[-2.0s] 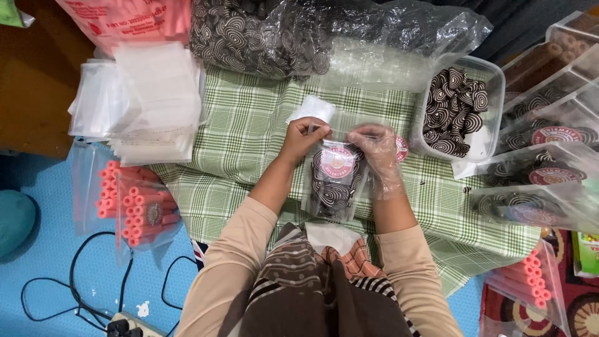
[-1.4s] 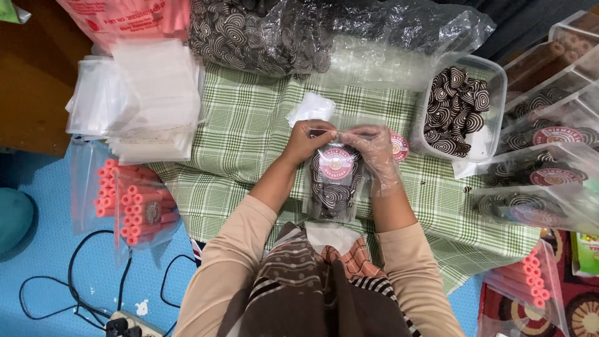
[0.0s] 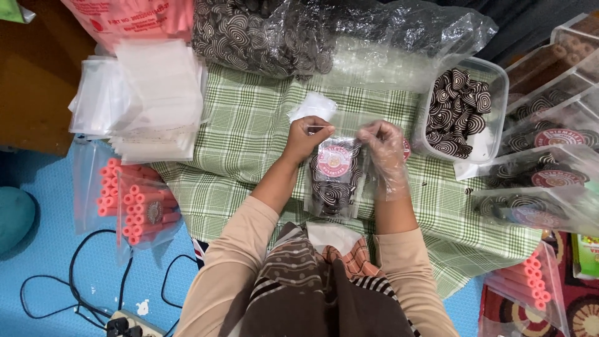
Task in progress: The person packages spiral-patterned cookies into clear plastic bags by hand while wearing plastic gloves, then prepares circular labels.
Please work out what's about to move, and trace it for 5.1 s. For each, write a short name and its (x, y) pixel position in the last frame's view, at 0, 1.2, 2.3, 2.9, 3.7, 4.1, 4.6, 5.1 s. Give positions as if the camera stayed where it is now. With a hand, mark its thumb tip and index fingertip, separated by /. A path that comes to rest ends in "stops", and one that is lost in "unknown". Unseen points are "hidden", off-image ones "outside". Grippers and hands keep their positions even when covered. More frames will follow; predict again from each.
clear pouch of spiral cookies with a pink round label: (335, 168) (335, 192) (331, 192) (331, 192) (332, 192) (334, 192) (355, 186) (304, 112)
left hand: (333, 129)/(331, 125) (349, 154)/(348, 151) (346, 153)/(346, 149) (347, 149)/(345, 150) (346, 149)/(343, 150) (346, 148)/(343, 148) (337, 190)/(351, 147) (331, 139)/(309, 119)
right hand: (352, 132)/(365, 138) (364, 173)/(367, 171) (353, 155)/(353, 153) (349, 152)/(348, 150) (367, 178)/(370, 177) (372, 187)/(376, 189) (408, 154)/(405, 162) (396, 137)/(394, 132)

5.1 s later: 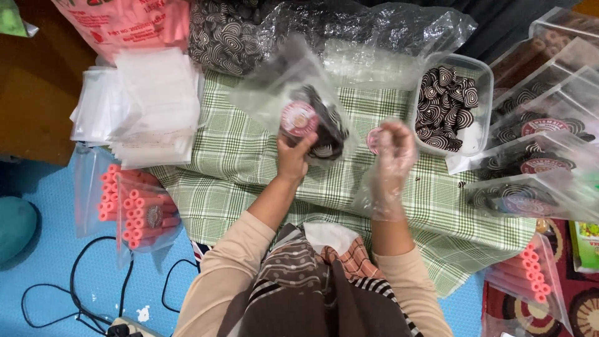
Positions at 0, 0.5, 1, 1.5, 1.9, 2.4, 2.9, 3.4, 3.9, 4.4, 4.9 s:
clear pouch of spiral cookies with a pink round label: (298, 110) (297, 119) (291, 115) (292, 112) (297, 114) (335, 152) (321, 147) (290, 129) (291, 142) (300, 149) (299, 148)
clear plastic tub of spiral cookies: (451, 105) (451, 105) (451, 105) (451, 105) (451, 105) (451, 105) (452, 103) (439, 143) (373, 136) (368, 138) (368, 138)
left hand: (324, 136)/(303, 118) (298, 127)/(313, 127) (321, 134)/(322, 131) (319, 136)/(317, 131) (322, 141)/(310, 127) (336, 171)/(338, 139) (331, 168)/(326, 138) (308, 158)/(297, 129) (301, 164)/(294, 136) (303, 169)/(303, 139) (305, 177)/(304, 144)
right hand: (385, 129)/(383, 125) (324, 156)/(340, 132) (321, 150)/(334, 128) (335, 148)/(338, 151) (348, 146)/(350, 152) (363, 154)/(370, 139) (410, 130)/(416, 126) (411, 176)/(403, 208) (365, 178)/(354, 167) (316, 164)/(327, 111) (306, 129)/(308, 135)

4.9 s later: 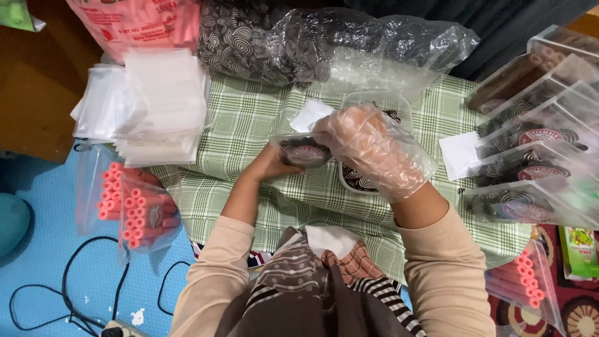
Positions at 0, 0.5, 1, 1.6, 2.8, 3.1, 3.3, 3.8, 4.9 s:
clear pouch of spiral cookies with a pink round label: (305, 151) (342, 103) (495, 89) (493, 73) (485, 81) stops
clear plastic tub of spiral cookies: (375, 141) (375, 141) (375, 141) (375, 141) (375, 141) (375, 141) (375, 141) (377, 140) (362, 142)
left hand: (309, 179)/(309, 147) (290, 149)/(291, 129) (241, 129)/(239, 120) (241, 128)/(238, 121) (240, 128)/(235, 121) (232, 125)/(232, 115) (300, 142)/(301, 131) (340, 159)/(332, 138) (328, 153)/(329, 131)
right hand: (316, 131)/(317, 137) (368, 71)/(395, 94) (593, 5)/(591, 25) (552, 52)/(550, 51) (482, 99)/(479, 96) (413, 159)/(409, 157) (391, 151)/(395, 148) (393, 158)/(395, 153) (410, 151)/(411, 142)

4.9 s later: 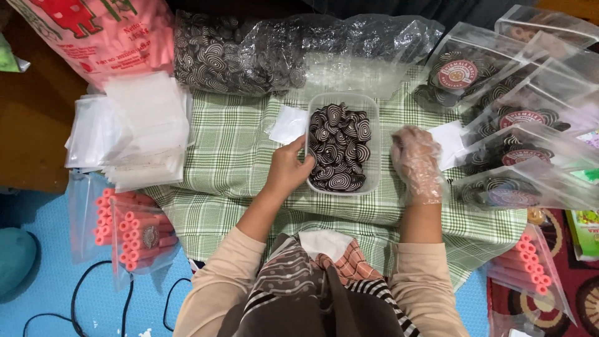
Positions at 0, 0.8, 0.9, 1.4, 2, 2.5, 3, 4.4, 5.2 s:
empty clear plastic pouch: hidden hidden hidden (147, 118) (151, 114) (216, 110) (255, 145) (297, 148) (272, 157)
left hand: (309, 158)/(308, 135) (186, 141)/(182, 131) (165, 147)/(144, 129) (151, 161)/(159, 149) (156, 138)/(146, 133) (177, 145)/(189, 144) (209, 155)/(216, 168) (244, 152)/(248, 133) (216, 163)/(219, 153)
right hand: (394, 147)/(395, 137) (398, 144)/(400, 137) (396, 143)/(400, 135) (393, 141)/(398, 135) (393, 142)/(398, 136) (393, 138)/(402, 131) (393, 137)/(402, 136) (331, 160)/(337, 151) (319, 158)/(317, 156)

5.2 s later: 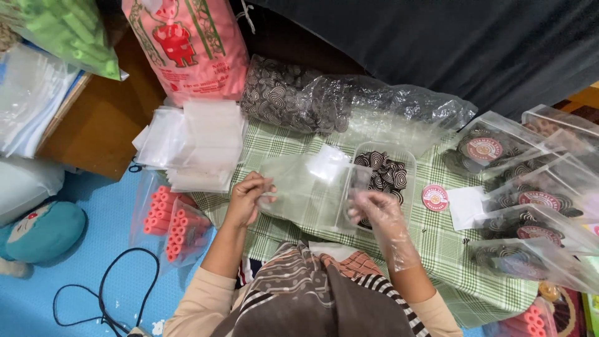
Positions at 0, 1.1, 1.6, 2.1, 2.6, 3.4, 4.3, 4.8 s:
empty clear plastic pouch: (314, 190) (320, 185) (315, 183) (302, 182) (321, 179) (324, 178) (336, 180) (351, 201)
left hand: (266, 185)/(270, 178) (339, 227)/(334, 190) (327, 215)/(325, 189) (322, 201)/(320, 195) (330, 203)/(331, 200) (350, 217)/(345, 212) (361, 222)/(363, 180) (362, 214)/(366, 180)
right hand: (356, 201)/(354, 198) (328, 208)/(333, 186) (326, 211)/(326, 192) (333, 204)/(330, 204) (325, 209)/(316, 202) (346, 198)/(325, 179) (337, 195)/(325, 167) (337, 206)/(328, 176)

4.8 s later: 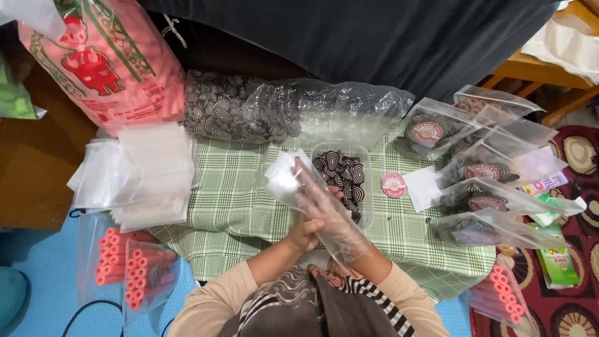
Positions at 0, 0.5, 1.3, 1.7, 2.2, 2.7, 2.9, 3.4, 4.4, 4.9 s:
clear plastic tub of spiral cookies: (342, 184) (342, 184) (342, 184) (342, 184) (342, 184) (342, 184) (342, 184) (342, 184) (350, 204) (349, 203)
empty clear plastic pouch: (314, 204) (315, 202) (329, 209) (328, 209) (303, 194) (294, 180) (303, 180) (277, 189) (273, 191) (271, 190)
left hand: (328, 214)/(326, 180) (324, 206)/(322, 166) (316, 200)/(310, 162) (307, 196)/(308, 163) (298, 210)/(307, 163) (281, 205)/(266, 159) (310, 224)/(245, 165) (306, 223)/(323, 184) (306, 217)/(316, 179) (304, 218)/(315, 179)
right hand: (300, 214)/(285, 185) (302, 212)/(289, 181) (303, 222)/(294, 185) (308, 228)/(300, 187) (302, 223)/(297, 177) (333, 207)/(313, 188) (334, 195)/(318, 188) (310, 219)/(307, 216) (375, 207)/(375, 181) (336, 221)/(321, 183)

